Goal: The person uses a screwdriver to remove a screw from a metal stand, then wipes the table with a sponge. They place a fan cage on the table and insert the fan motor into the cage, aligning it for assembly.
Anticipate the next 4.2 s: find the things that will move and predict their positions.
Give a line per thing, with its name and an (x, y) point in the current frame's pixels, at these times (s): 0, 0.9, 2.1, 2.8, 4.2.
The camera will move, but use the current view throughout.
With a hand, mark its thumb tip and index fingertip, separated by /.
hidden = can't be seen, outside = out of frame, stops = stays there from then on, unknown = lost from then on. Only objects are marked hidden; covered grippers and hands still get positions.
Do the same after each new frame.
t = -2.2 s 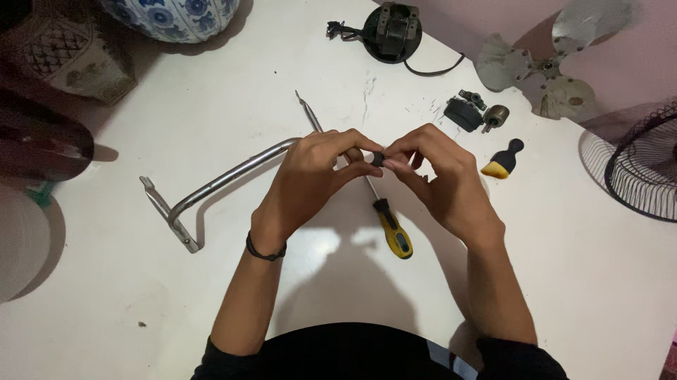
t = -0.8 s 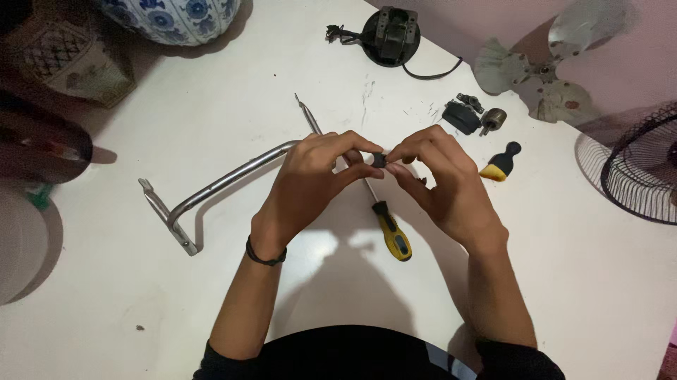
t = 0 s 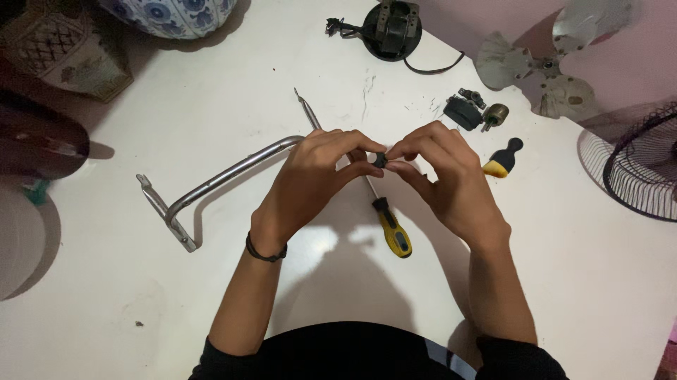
left hand: (378, 172)/(379, 152) (376, 171)/(380, 155) (372, 169)/(380, 149) (368, 161)/(373, 138) (372, 153)/(374, 143)
right hand: (389, 171)/(393, 154) (390, 169)/(390, 158) (382, 166)/(388, 149) (381, 169)/(380, 149) (387, 168)/(394, 143)

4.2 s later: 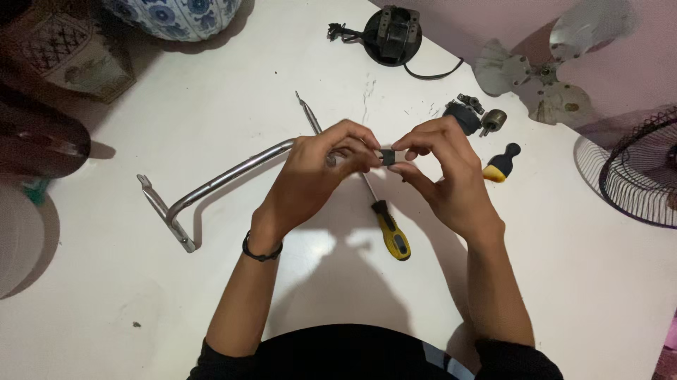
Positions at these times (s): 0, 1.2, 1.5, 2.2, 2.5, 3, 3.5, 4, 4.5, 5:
small black rubber foot: (387, 157) (391, 158) (389, 161) (416, 155) (427, 166) (422, 166) stops
left hand: (376, 156)/(378, 146) (381, 154)/(385, 152) (379, 156)/(383, 156) (405, 159)/(407, 145) (421, 168)/(420, 160) (414, 166)/(417, 163) (413, 166)/(416, 165) (412, 167)/(414, 166) (413, 166)/(417, 164) (404, 167)/(422, 163)
right hand: (390, 171)/(398, 146) (400, 172)/(391, 148) (399, 172)/(396, 149) (420, 167)/(426, 148) (434, 176)/(432, 164) (431, 172)/(425, 167) (435, 174)/(429, 169) (431, 184)/(429, 166) (431, 184)/(430, 171) (435, 180)/(434, 171)

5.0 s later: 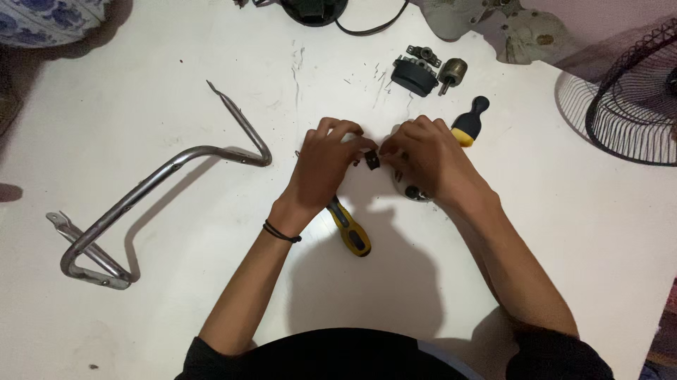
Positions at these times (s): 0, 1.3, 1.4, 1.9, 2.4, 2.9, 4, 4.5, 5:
small black rubber foot: (370, 155) (371, 142) (372, 140) (373, 145) (373, 150) (370, 147) (374, 149) stops
small black rubber foot: (373, 165) (373, 165) (373, 165) (373, 165) (373, 165) (375, 164) (380, 151) stops
left hand: (352, 155)/(370, 147) (368, 141)/(367, 137) (366, 135)/(366, 132) (366, 151)/(364, 141) (368, 155)/(362, 145) (367, 157)/(360, 146) (365, 151)/(364, 144) (360, 156)/(361, 143) (354, 163)/(356, 154)
right hand: (387, 164)/(384, 153) (388, 159)/(386, 152) (390, 161)/(389, 153) (387, 157)/(381, 143) (387, 158)/(381, 150) (384, 167)/(385, 156) (388, 155)/(388, 144) (398, 152)/(390, 143) (391, 155)/(390, 144)

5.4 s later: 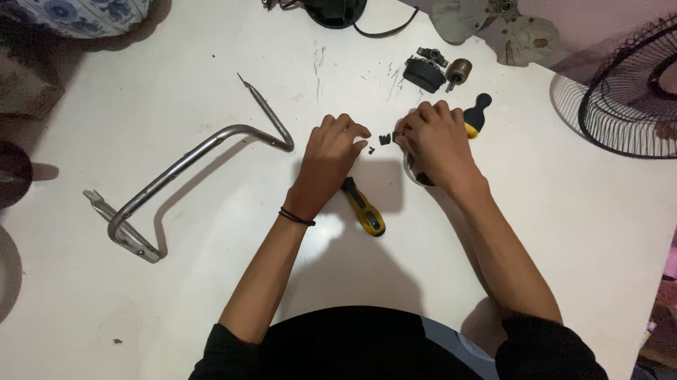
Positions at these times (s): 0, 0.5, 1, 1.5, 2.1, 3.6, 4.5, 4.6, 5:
chrome tubular fan stand: (175, 169) (175, 169) (175, 169) (176, 168) (187, 164) outside outside outside outside
small black rubber foot: (385, 139) (370, 145) (366, 143) stops
small black rubber foot: (396, 136) (383, 141) (379, 140) stops
left hand: (364, 144)/(366, 137) (359, 148)/(362, 135) (315, 174)/(323, 160) (131, 253)/(119, 248) (147, 262)/(129, 246) outside outside outside (278, 72)/(291, 67)
right hand: (400, 142)/(402, 132) (372, 150)/(373, 139) (337, 155)/(342, 145) (270, 166)/(267, 143) (281, 159)/(280, 146) (359, 59)/(365, 45) (368, 55)/(371, 40) (398, 52)/(402, 49) (473, 106)/(488, 89)

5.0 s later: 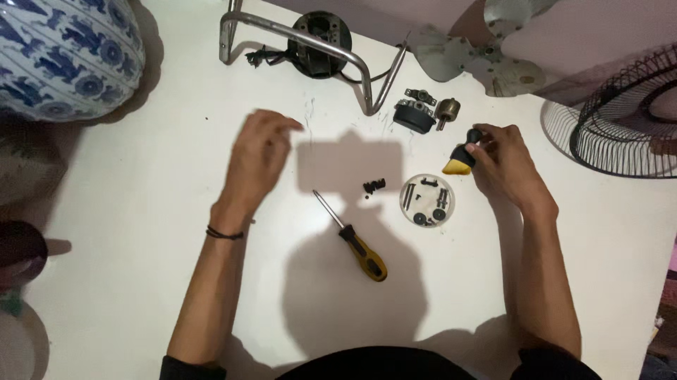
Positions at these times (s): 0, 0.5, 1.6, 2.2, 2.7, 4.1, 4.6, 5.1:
yellow and black screwdriver: (350, 236) (355, 235) (237, 197) (216, 199) (211, 201) (192, 194) stops
black brush with yellow bristles: (463, 153) (465, 153) (348, 223) (331, 237) (313, 242) (281, 226) (297, 244) (273, 269)
left hand: (285, 134)/(297, 128) (356, 256)/(373, 240) (250, 226)/(259, 218) (224, 228)/(236, 216) (222, 228)/(222, 212) (196, 227)/(178, 215) stops
right hand: (468, 147)/(480, 129) (466, 158)/(485, 132) (348, 237)/(339, 223) (326, 255)/(317, 241) (304, 260)/(299, 248) (262, 251)/(258, 238) (281, 270)/(273, 255) (257, 296)/(251, 281)

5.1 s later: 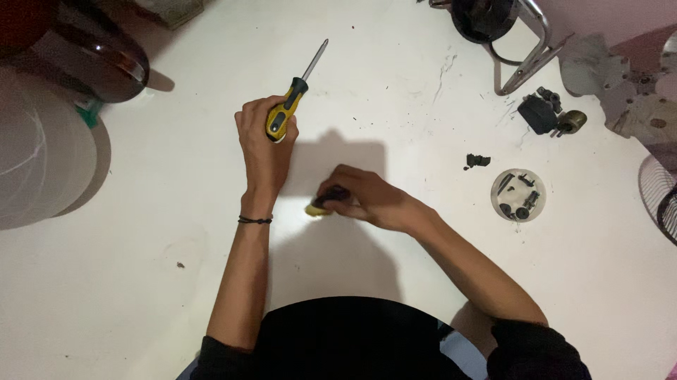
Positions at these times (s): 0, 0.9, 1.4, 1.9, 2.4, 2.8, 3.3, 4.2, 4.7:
yellow and black screwdriver: (296, 91) (291, 91) (276, 77) (270, 78) (269, 74) (271, 69) (273, 71) stops
black brush with yellow bristles: (327, 199) (331, 112) (308, 118) (308, 102) (356, 1) (335, 102) (356, 74) (384, 35) (400, 44)
left hand: (292, 121)/(284, 101) (288, 118)/(277, 100) (273, 110)/(264, 99) (269, 112)/(266, 105) (270, 110)/(269, 99) (274, 108)/(274, 96) (275, 112)/(278, 99) (285, 118)/(286, 99) (325, 119)/(332, 103)
right hand: (327, 209)/(324, 194) (330, 113)/(334, 100) (305, 123)/(301, 108) (299, 109)/(296, 98) (352, 2)/outside (340, 107)/(336, 93) (362, 77)/(357, 67) (377, 43)/(380, 36) (389, 55)/(393, 49)

